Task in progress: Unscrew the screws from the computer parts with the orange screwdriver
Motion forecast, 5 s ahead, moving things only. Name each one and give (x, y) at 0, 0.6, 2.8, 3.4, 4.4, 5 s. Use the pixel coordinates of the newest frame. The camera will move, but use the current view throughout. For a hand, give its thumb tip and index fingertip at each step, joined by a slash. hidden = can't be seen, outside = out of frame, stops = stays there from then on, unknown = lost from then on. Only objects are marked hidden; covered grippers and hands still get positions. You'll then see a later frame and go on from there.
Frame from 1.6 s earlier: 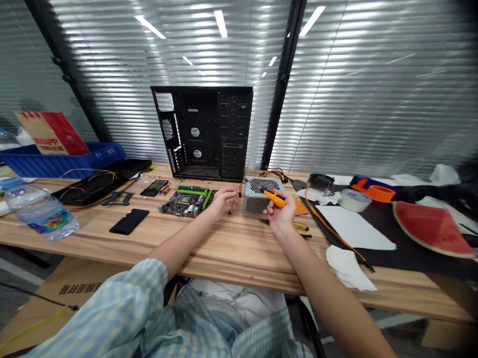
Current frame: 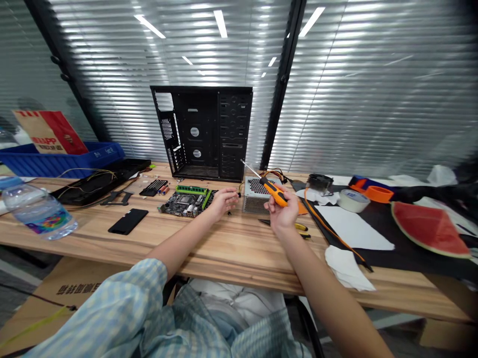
orange and black screwdriver: (267, 186) (274, 188) (287, 246) (341, 250) (314, 248) (309, 242)
left hand: (237, 194)/(236, 191) (250, 179)/(248, 178) (246, 183)/(246, 182) (278, 207)/(288, 215) (276, 207)/(276, 206) (267, 214)/(269, 206)
right hand: (286, 194)/(278, 187) (288, 190)/(281, 186) (301, 268)/(294, 259) (366, 282)/(356, 263) (338, 267)/(324, 254) (328, 254)/(318, 248)

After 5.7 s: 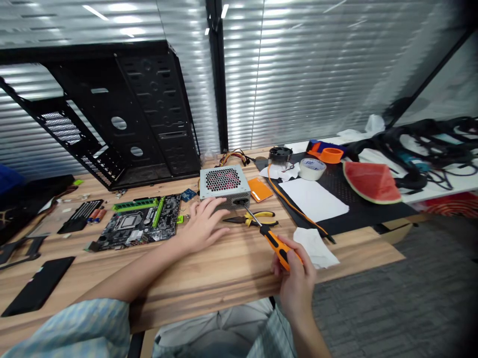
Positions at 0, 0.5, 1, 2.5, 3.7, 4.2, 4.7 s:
orange and black screwdriver: (270, 237) (271, 237) (273, 239) (257, 254) (241, 257) (265, 241) (262, 239)
left hand: (227, 229)/(229, 215) (227, 230)/(228, 216) (223, 230)/(224, 220) (183, 228)/(189, 222) (165, 238)/(169, 236) (185, 245)/(189, 244) (187, 249)/(193, 244)
right hand: (287, 248)/(279, 240) (288, 248)/(280, 239) (291, 252)/(283, 243) (288, 256)/(267, 250) (270, 270)/(254, 260) (284, 255)/(277, 244) (279, 252)/(273, 242)

